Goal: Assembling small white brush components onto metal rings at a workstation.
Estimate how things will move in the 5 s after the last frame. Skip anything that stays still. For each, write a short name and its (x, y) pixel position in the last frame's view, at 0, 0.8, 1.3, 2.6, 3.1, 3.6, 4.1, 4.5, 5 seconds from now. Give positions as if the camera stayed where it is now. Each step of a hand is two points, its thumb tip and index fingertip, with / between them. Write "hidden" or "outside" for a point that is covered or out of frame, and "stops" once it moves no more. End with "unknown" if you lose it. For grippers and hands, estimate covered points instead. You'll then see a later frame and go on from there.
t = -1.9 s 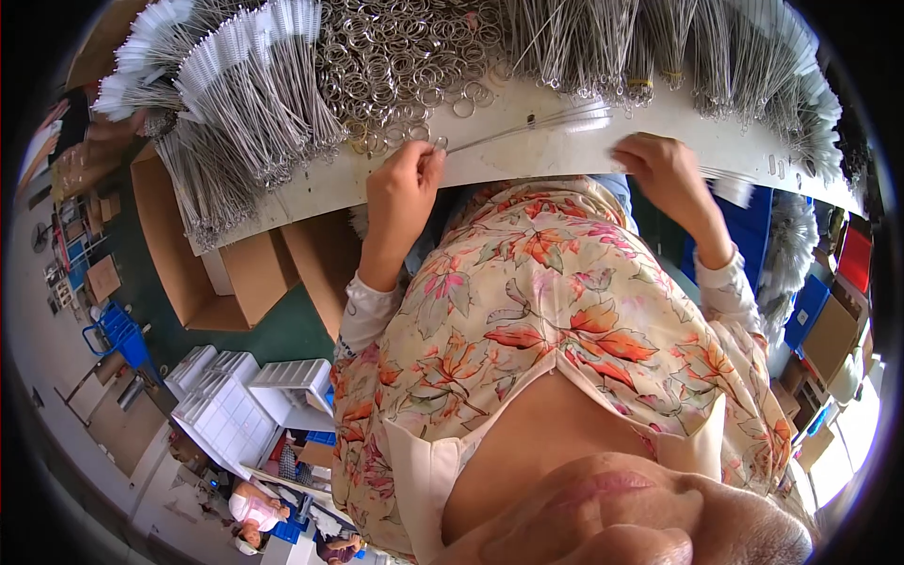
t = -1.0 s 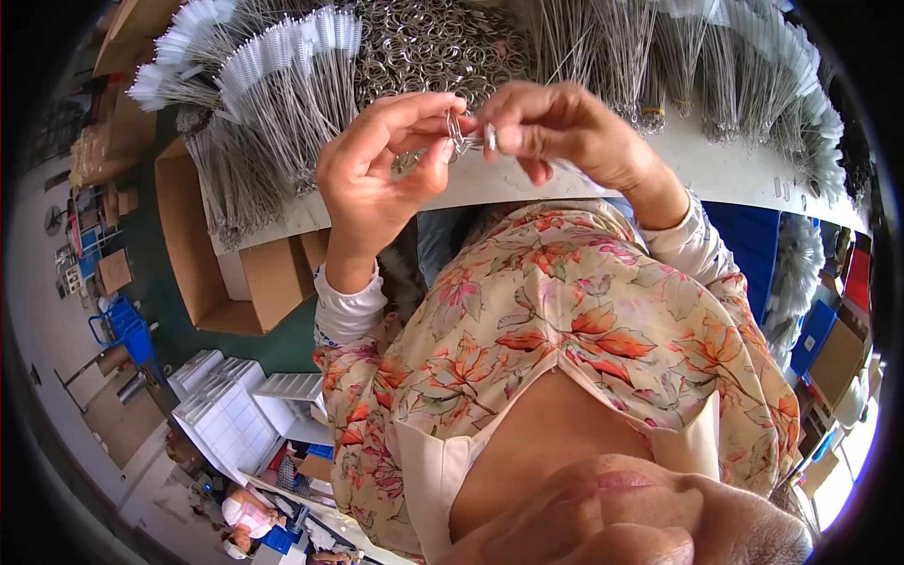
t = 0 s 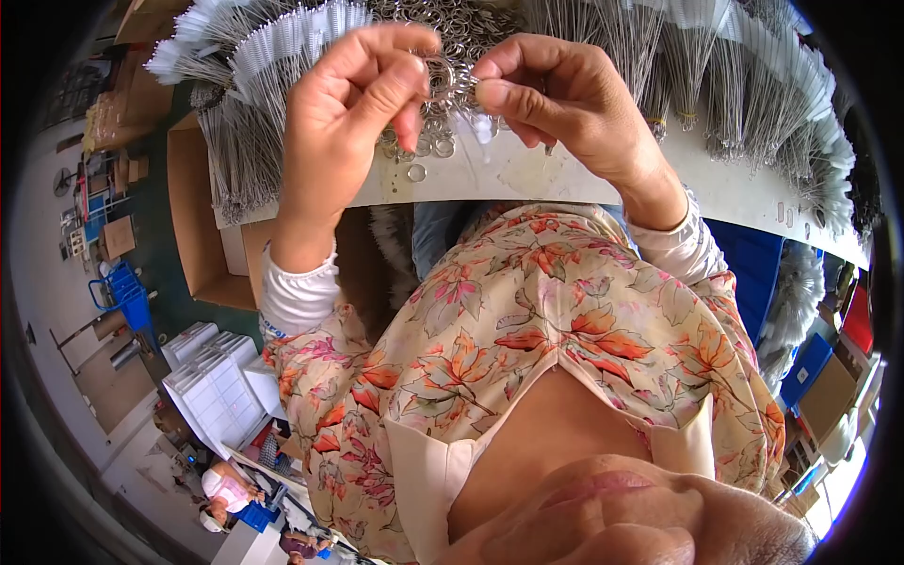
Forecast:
metal ring with white brushes attached: (452, 88) (395, 154) (327, 226) hidden hidden hidden hidden hidden hidden
bunch of white wire brushes: (477, 113) (418, 180) (346, 244) hidden hidden hidden hidden hidden hidden
left hand: (419, 66)/(436, 53) (347, 141)/(361, 132) (269, 216)/(289, 207) (333, 285)/(334, 281) outside outside outside outside outside
right hand: (484, 95)/(474, 90) (421, 160)/(413, 151) (344, 219)/(333, 207) (412, 193)/(411, 199) (583, 22)/(572, 23) outside outside unknown

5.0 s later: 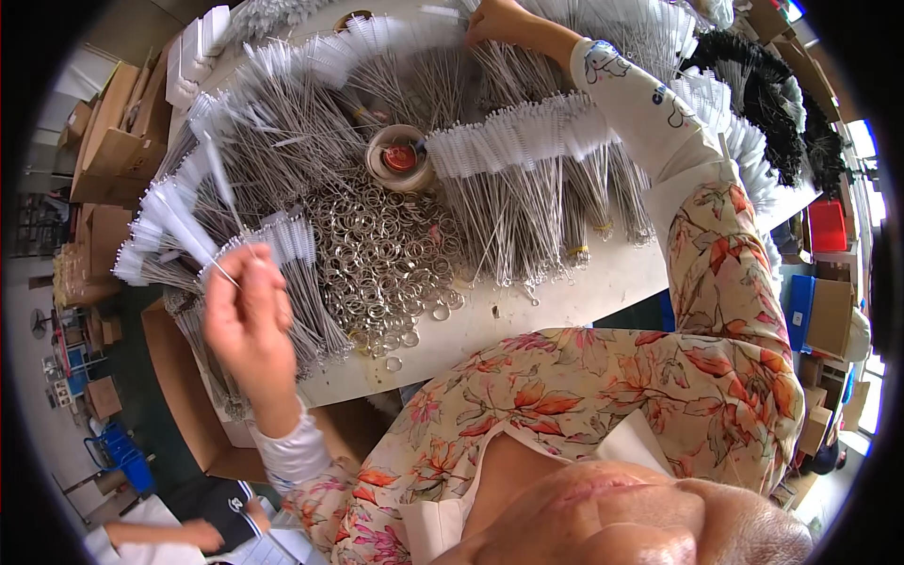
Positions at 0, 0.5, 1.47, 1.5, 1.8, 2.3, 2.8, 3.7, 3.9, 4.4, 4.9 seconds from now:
bunch of white wire brushes: (219, 266) (343, 278) (399, 207) (433, 222) (464, 313) (665, 225) (546, 338) (515, 320) (519, 316) (478, 350) (463, 350)
metal split ring: (439, 312) (439, 312) (439, 312) (439, 312) (439, 312) (439, 312) (439, 312) (445, 360) (442, 363) (434, 354) (430, 367)
left hand: (253, 262)/(261, 248) (346, 300)/(382, 278) (456, 254)/(458, 228) (482, 250)/(477, 222) (460, 246)/(460, 237) (503, 335)/(501, 314) (499, 360)/(499, 352) (436, 357)/(434, 337) (443, 369)/(435, 346) (433, 354)/(420, 338) (428, 365)/(422, 347)
right hand: (468, 41)/(475, 37) outside (590, 135)/(537, 118) (532, 217)/(471, 177) (518, 261)/(485, 252) (616, 259)/(617, 255) (534, 339)/(540, 342) (464, 375)/(456, 375) (465, 380)/(459, 377) (446, 352)/(439, 356) (444, 365)/(442, 364)

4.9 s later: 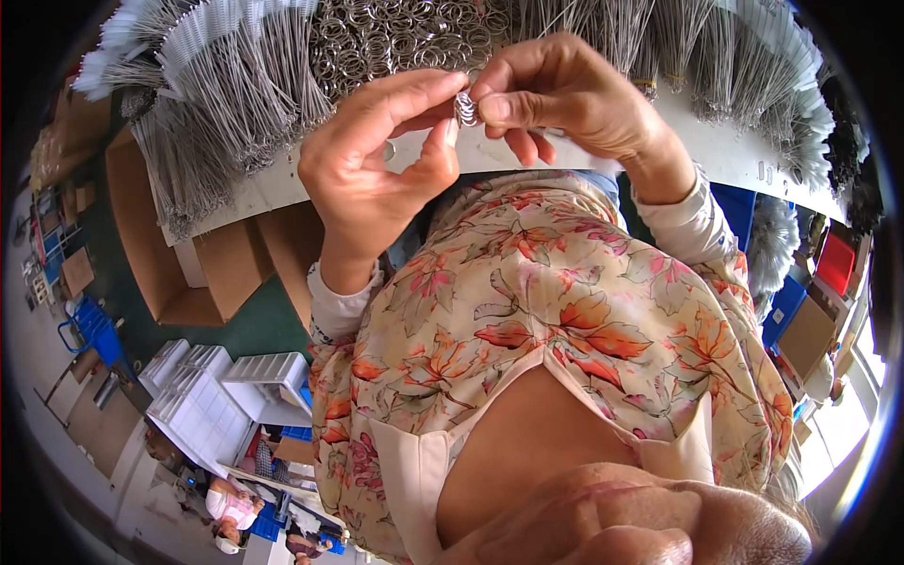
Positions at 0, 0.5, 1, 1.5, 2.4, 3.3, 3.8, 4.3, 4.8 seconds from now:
bunch of white wire brushes: (501, 124) (495, 134) (566, 122) (555, 126) (561, 134) (538, 130) stops
metal split ring: (460, 107) (463, 124) (437, 100) (457, 115) (466, 137) (474, 133) stops
bunch of white wire brushes: hidden hidden hidden hidden hidden hidden (135, 81) (185, 84) (198, 94)
left hand: (452, 120)/(454, 78) (448, 132)/(457, 97) (420, 103)/(434, 73) (445, 123)/(447, 86) (184, 138)/(187, 145) (218, 78)/(215, 83) (143, 89)/(147, 71) (188, 92)/(210, 71) (205, 98)/(226, 80)
right hand: (486, 111)/(476, 120) (482, 134)/(480, 137) (491, 119)/(465, 97) (492, 119)/(480, 111) (496, 141)/(487, 137) (643, 22)/(645, 12) (688, 1)/(682, 2) (774, 58)/(775, 56) (842, 142)/(842, 139)

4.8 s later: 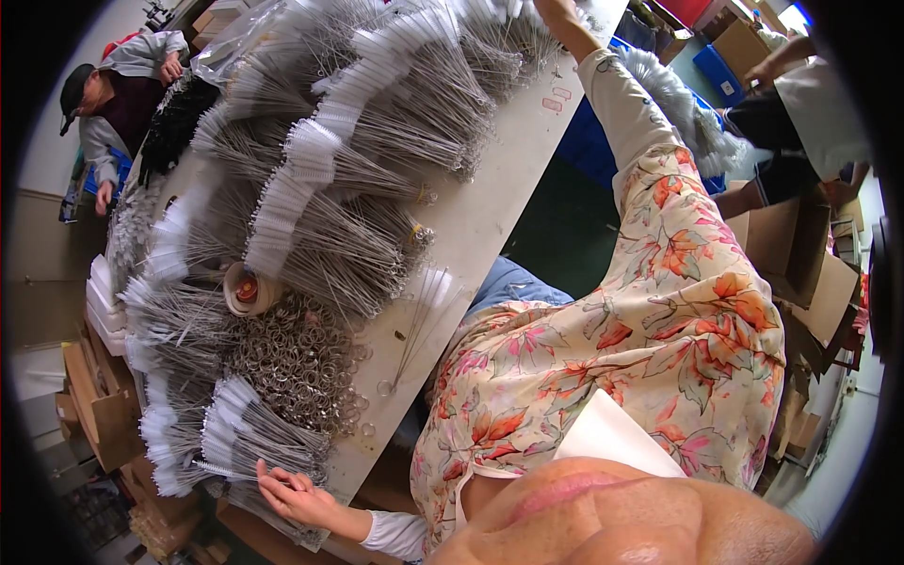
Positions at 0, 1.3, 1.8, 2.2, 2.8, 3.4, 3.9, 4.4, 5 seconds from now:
bunch of white wire brushes: (418, 328) (418, 328) (418, 328) (418, 328) (401, 358) (360, 432) (353, 438) (313, 430) (309, 418)
metal split ring: (384, 388) (384, 388) (384, 388) (371, 395) (354, 404) (338, 449) (337, 445) (299, 430) (299, 421)
bunch of white wire brushes: (254, 476) (353, 373) (369, 362) (449, 262) (432, 270) (385, 393) (390, 421) (311, 423) (310, 416)
left hand: (260, 477)/(260, 460) (334, 351)/(322, 351) (386, 417)/(291, 367) (377, 372)/(362, 370) (348, 404)/(351, 407) (326, 440)/(323, 429) (337, 450)/(324, 439) (304, 433)/(275, 432) (291, 424)/(275, 412)
right hand: outside (308, 315)/(301, 332) (350, 393)/(346, 392) (431, 296)/(432, 292) (406, 304)/(400, 302) (379, 433)/(372, 432) (373, 433)/(379, 433) (300, 423)/(303, 422) (304, 415)/(299, 410)

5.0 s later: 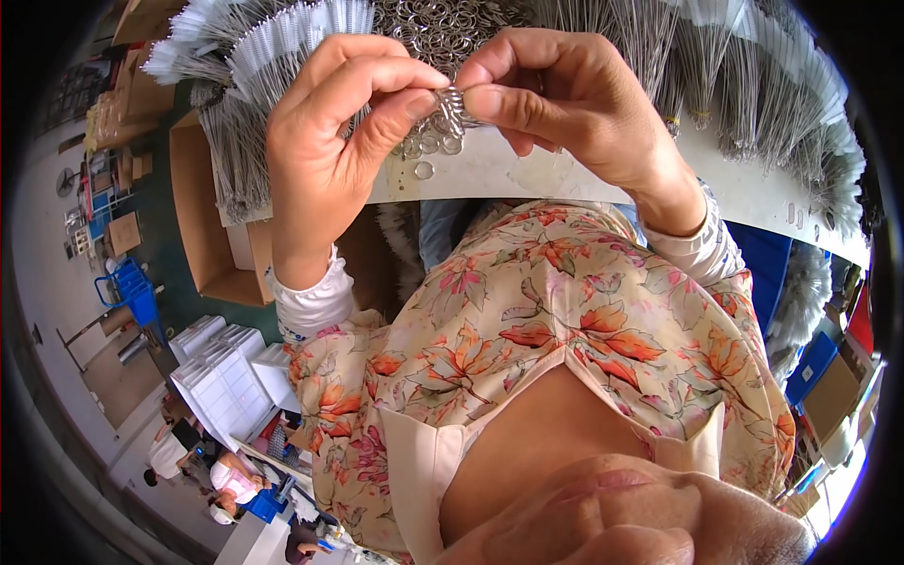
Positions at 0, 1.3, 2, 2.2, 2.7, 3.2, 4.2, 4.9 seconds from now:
bunch of white wire brushes: (452, 113) (291, 329) hidden hidden hidden hidden hidden hidden
metal split ring: (444, 102) (304, 222) hidden hidden hidden hidden hidden hidden
bunch of white wire brushes: (469, 113) (336, 260) hidden hidden hidden hidden hidden hidden
bunch of white wire brushes: hidden hidden hidden hidden hidden outside hidden (451, 128)
left hand: (427, 92)/(425, 59) (281, 229)/(304, 217) (454, 294)/(457, 292) (394, 274)/(395, 271) outside/(227, 8) outside unknown
right hand: (471, 104)/(458, 92) (418, 194)/(407, 182) (485, 193)/(481, 191) (472, 197)/(468, 196) (545, 41)/(527, 32) outside outside outside

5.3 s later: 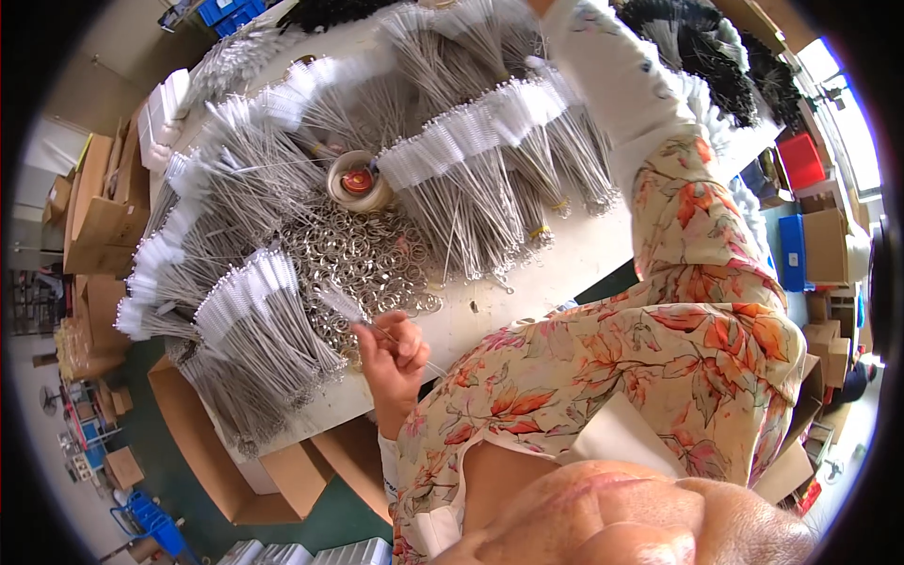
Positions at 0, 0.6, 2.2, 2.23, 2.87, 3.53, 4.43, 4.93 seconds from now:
bunch of white wire brushes: (381, 336) (416, 328) (346, 231) (349, 239) (591, 227) (560, 285) (494, 315) (427, 348)
metal split ring: hidden hidden hidden hidden (422, 310) hidden (424, 362) (405, 354)
left hand: (361, 326)/(402, 315) (413, 330)/(442, 330) (369, 254)/(360, 241) (375, 254)/(364, 246) (497, 319)/(492, 305) (465, 320)/(457, 312) (415, 357)/(409, 338) (405, 350)/(389, 338)
right hand: outside (554, 7)/(564, 5) (322, 218)/(322, 221) (328, 221)/(325, 219) (542, 254)/(543, 249) (529, 292)/(535, 294) (460, 364)/(444, 364) (414, 342)/(411, 340)

